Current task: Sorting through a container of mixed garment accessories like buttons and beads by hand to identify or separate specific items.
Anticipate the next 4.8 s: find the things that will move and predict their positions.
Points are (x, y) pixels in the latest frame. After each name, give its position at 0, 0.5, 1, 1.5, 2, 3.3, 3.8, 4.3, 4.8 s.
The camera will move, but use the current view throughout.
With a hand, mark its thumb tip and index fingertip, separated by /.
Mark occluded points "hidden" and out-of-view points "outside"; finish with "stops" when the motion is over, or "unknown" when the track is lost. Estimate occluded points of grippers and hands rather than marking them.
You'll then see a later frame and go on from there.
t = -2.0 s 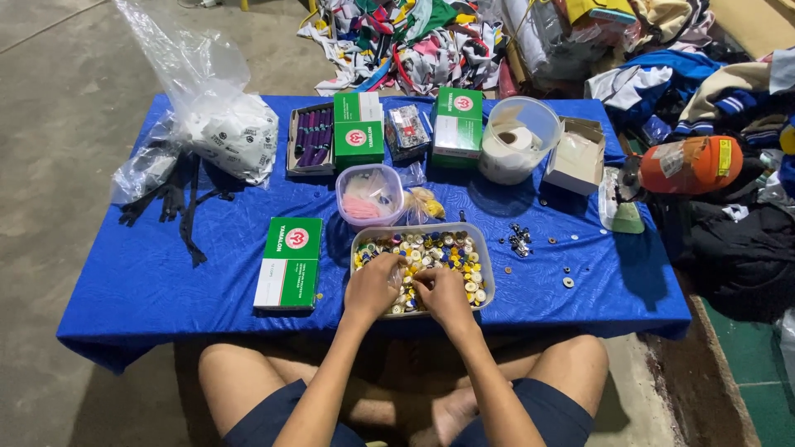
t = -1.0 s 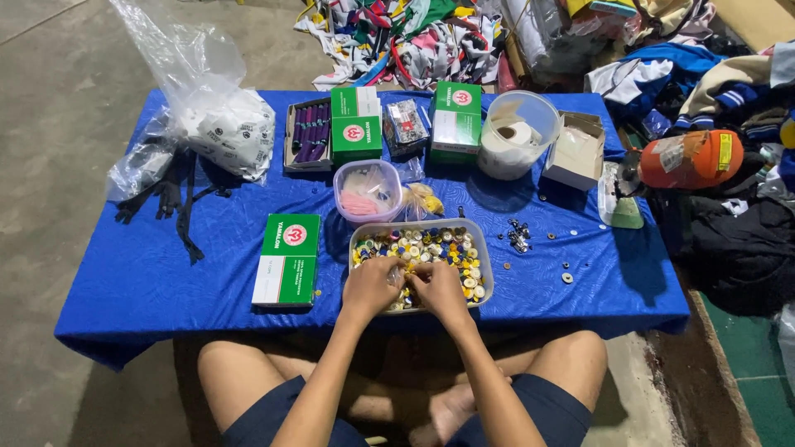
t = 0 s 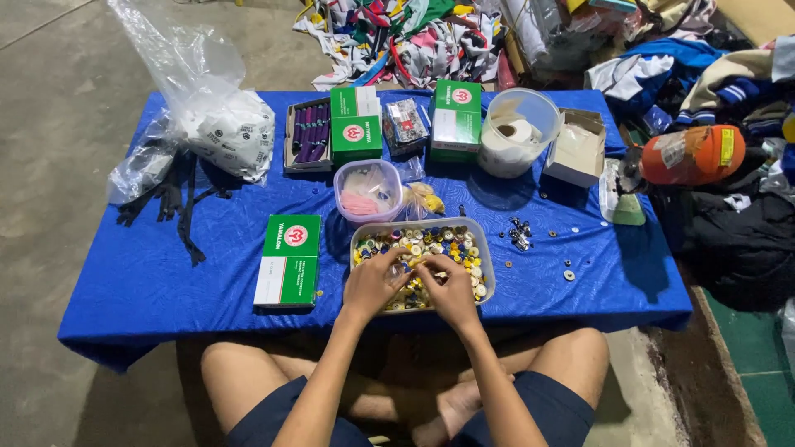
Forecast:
right hand: (418, 266)/(415, 262) (404, 277)/(395, 283) (427, 258)/(422, 257) (409, 278)/(408, 263) (410, 277)/(408, 260) (409, 269)/(404, 263) (413, 264)/(406, 260) (417, 263)/(409, 259) (425, 255)/(417, 248)

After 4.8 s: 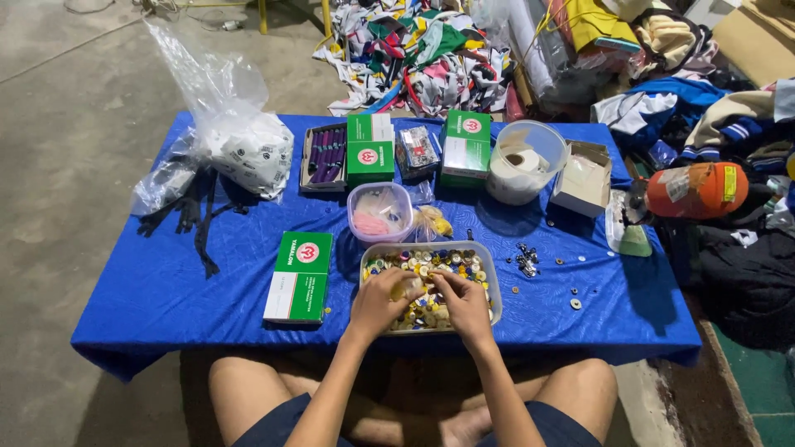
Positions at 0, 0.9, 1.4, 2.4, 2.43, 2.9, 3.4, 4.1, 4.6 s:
left hand: (420, 293)/(419, 279) (419, 284)/(398, 270) (406, 276)/(395, 274) (408, 269)/(392, 266) (409, 270)/(392, 266) (415, 279)/(402, 276) (399, 268)/(394, 260) (402, 271)/(398, 265) (409, 278)/(410, 273)
right hand: (434, 277)/(426, 269) (424, 276)/(417, 264) (429, 286)/(436, 281) (439, 299)/(439, 279) (440, 298)/(438, 282) (417, 317)/(417, 320) (448, 280)/(439, 267) (431, 285)/(417, 278) (408, 307)/(413, 288)

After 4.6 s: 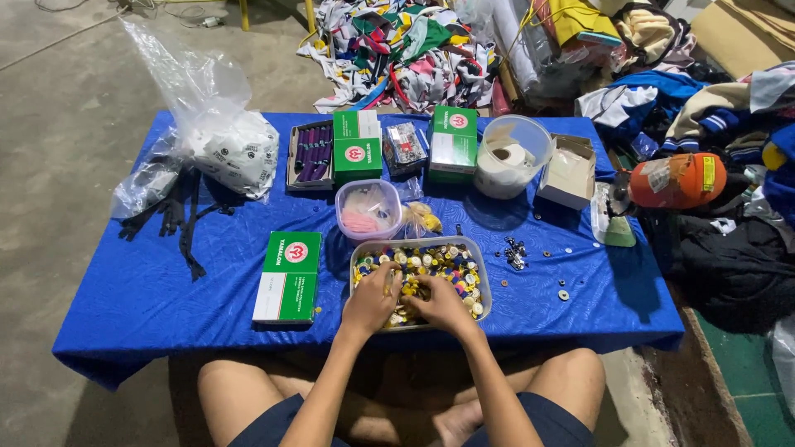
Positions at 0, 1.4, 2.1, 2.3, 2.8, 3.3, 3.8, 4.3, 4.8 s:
left hand: (399, 275)/(400, 270) (404, 291)/(415, 279) (408, 289)/(410, 282) (410, 289)/(412, 280) (409, 287)/(407, 280) (405, 285)/(404, 282) (401, 277)/(403, 271) (383, 289)/(399, 275) (397, 281)/(400, 274)
right hand: (399, 304)/(403, 285) (410, 294)/(406, 286) (418, 291)/(408, 264) (415, 290)/(412, 274) (413, 288)/(407, 282) (411, 287)/(407, 282) (418, 278)/(417, 274) (421, 288)/(411, 281) (409, 283)/(407, 278)

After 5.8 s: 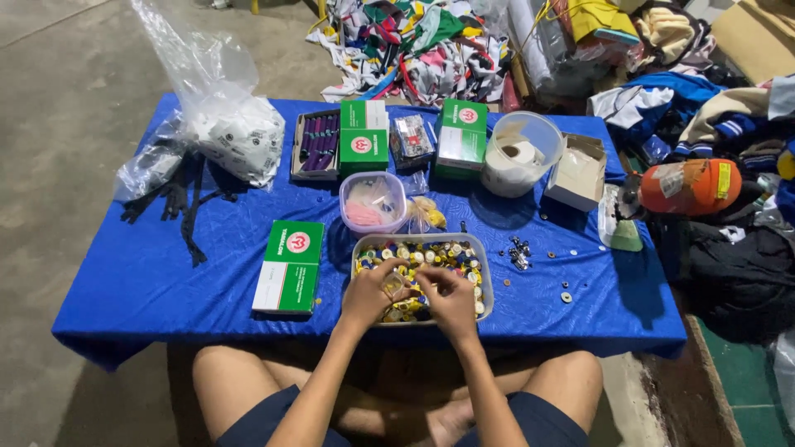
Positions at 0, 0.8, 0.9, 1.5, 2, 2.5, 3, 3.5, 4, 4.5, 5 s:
left hand: (411, 293)/(407, 266) (390, 277)/(392, 249) (394, 280)/(394, 249) (423, 279)/(422, 265) (417, 279)/(420, 269) (416, 275)/(417, 272) (419, 275)/(417, 274) (419, 274)/(418, 275) (415, 273)/(414, 271) (420, 277)/(419, 271) (414, 262)/(416, 264)
right hand: (412, 279)/(410, 272) (417, 290)/(418, 281) (409, 295)/(412, 288) (432, 287)/(425, 270) (424, 279)/(424, 265) (424, 275)/(423, 267) (421, 279)/(420, 267) (418, 279)/(416, 270) (425, 275)/(425, 270) (421, 274)/(420, 269) (421, 262)/(422, 258)

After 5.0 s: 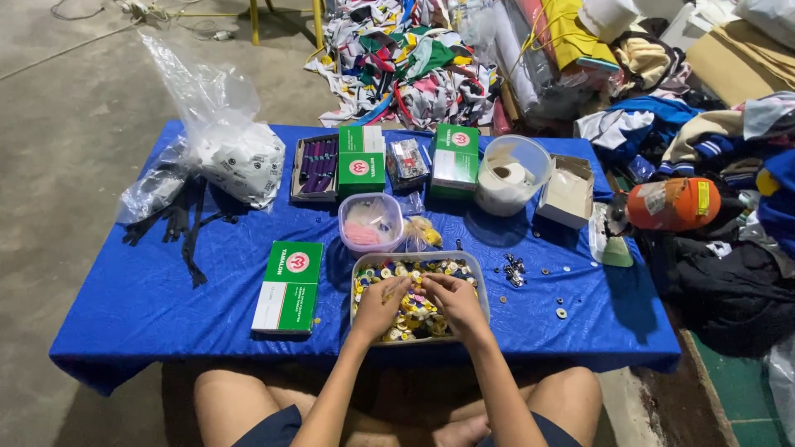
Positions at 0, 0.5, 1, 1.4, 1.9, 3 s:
left hand: (412, 279)/(414, 281) (398, 268)/(401, 280) (402, 267)/(403, 279) (397, 266)/(410, 281) (391, 260)/(406, 274) (384, 264)/(410, 273)
right hand: (418, 279)/(419, 275) (409, 296)/(400, 285) (411, 296)/(400, 283) (416, 289)/(398, 273) (435, 291)/(416, 288) (414, 292)/(410, 282)

